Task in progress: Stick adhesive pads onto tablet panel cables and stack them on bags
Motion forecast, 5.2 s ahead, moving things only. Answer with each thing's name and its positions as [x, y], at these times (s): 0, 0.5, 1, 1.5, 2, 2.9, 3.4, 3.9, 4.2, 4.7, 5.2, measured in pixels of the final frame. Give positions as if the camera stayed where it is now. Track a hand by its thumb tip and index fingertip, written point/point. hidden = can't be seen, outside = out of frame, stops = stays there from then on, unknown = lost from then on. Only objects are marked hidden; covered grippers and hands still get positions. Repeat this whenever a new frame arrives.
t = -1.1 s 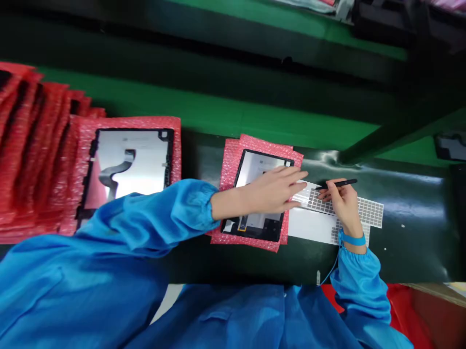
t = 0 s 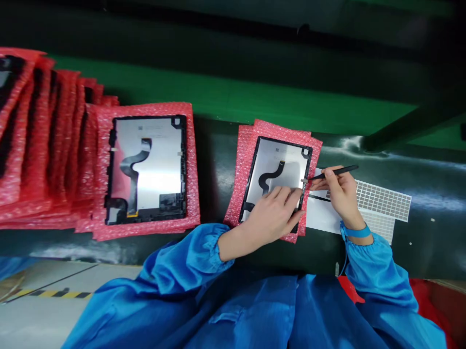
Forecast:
black tweezers: [333, 173] [331, 170] [331, 170] [377, 190] [383, 222] [386, 218] [385, 215] [352, 179] [288, 153] [278, 153] [279, 152]
left hand: [301, 210]/[298, 192] [299, 203]/[298, 191] [300, 203]/[302, 181] [307, 203]/[302, 182] [335, 256]/[339, 226] [334, 252]/[340, 225] [332, 251]/[340, 224] [304, 221]/[302, 210] [280, 208]/[285, 184] [281, 206]/[282, 195] [287, 216]/[283, 193]
right hand: [326, 170]/[324, 173] [321, 167]/[320, 172] [321, 167]/[320, 172] [369, 184]/[360, 187] [374, 217]/[371, 217] [378, 213]/[374, 215] [379, 211]/[374, 214] [348, 175]/[342, 179] [276, 147]/[280, 156] [268, 147]/[270, 156] [267, 147]/[269, 156]

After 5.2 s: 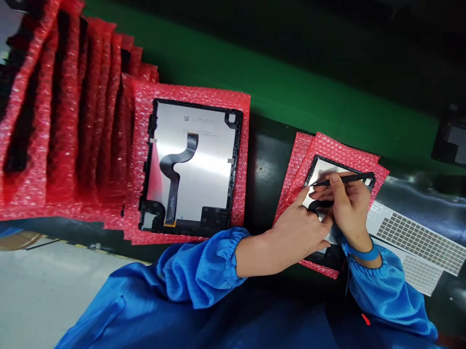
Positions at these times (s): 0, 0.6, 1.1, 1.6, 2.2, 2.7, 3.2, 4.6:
tablet panel with flex cable: [331, 213] [331, 213] [327, 218] [300, 204] [187, 165] [182, 164] stops
tablet panel with flex cable: [451, 139] [451, 139] [451, 139] [451, 139] [451, 139] [451, 139] [373, 111] [322, 214]
black tweezers: [342, 179] [404, 211] [373, 204] [406, 207] [392, 211] [390, 213] [404, 222] [417, 220]
red bubble bag: [333, 206] [333, 206] [328, 216] [298, 216] [194, 171] [185, 162] stops
left hand: [327, 244]/[323, 216] [294, 196]/[287, 195] [299, 191]/[297, 190] [264, 183]/[242, 116] [143, 152]/[89, 84] [279, 109]/[273, 99] [388, 104]/[366, 106] [373, 282]/[373, 248]
right hand: [331, 172]/[324, 177] [393, 202]/[381, 203] [378, 205]/[368, 197] [401, 209]/[389, 200] [400, 210]/[382, 199] [402, 213]/[382, 205] [414, 220]/[390, 212] [409, 216]/[398, 213]

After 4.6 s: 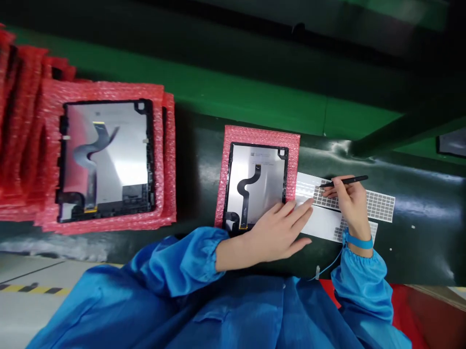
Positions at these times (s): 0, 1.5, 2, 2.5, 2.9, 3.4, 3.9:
black tweezers: [344, 181] [308, 168] [371, 189] [366, 233] [365, 230] [350, 205] [257, 155]
left hand: [310, 242]/[313, 213] [286, 208]/[283, 183] [289, 199]/[283, 182] [327, 270]/[329, 235] [322, 267]/[329, 234] [312, 255]/[305, 238] [227, 193]/[230, 175]
right hand: [335, 178]/[332, 180] [297, 166]/[299, 171] [365, 183]/[358, 187] [356, 229]/[354, 228] [353, 228]/[351, 227] [343, 199]/[339, 203] [242, 151]/[249, 159]

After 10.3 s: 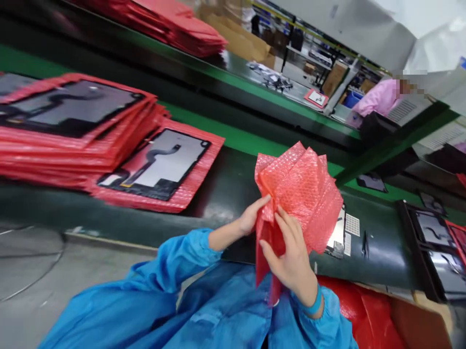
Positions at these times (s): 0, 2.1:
bunch of red bubble bags: [297, 206] [310, 229]
left hand: [274, 194]/[281, 205] [256, 198]/[251, 191]
right hand: [264, 241]/[274, 210] [340, 241]/[342, 226]

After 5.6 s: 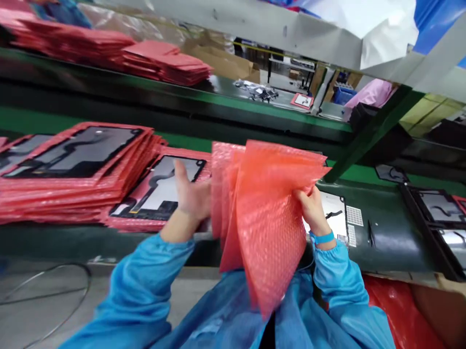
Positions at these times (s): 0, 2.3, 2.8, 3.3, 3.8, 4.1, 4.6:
tablet panel with flex cable: [330, 219] [355, 224] [348, 220] [358, 221] [380, 212] [354, 218] [360, 220]
tablet panel with flex cable: hidden [281, 155] [281, 147] [256, 193] [267, 199] stops
left hand: [182, 162]/[246, 178] [271, 150]/[264, 151] [266, 141]/[269, 143] [274, 225]/[269, 230] [272, 233]/[280, 244] [271, 228]/[275, 230] [292, 223]/[298, 215]
right hand: [292, 189]/[294, 182] [363, 222]/[372, 227] [360, 221]/[364, 219] [368, 223]/[374, 222] [385, 214]/[381, 212] [366, 217]/[366, 214] [372, 219]/[376, 218]

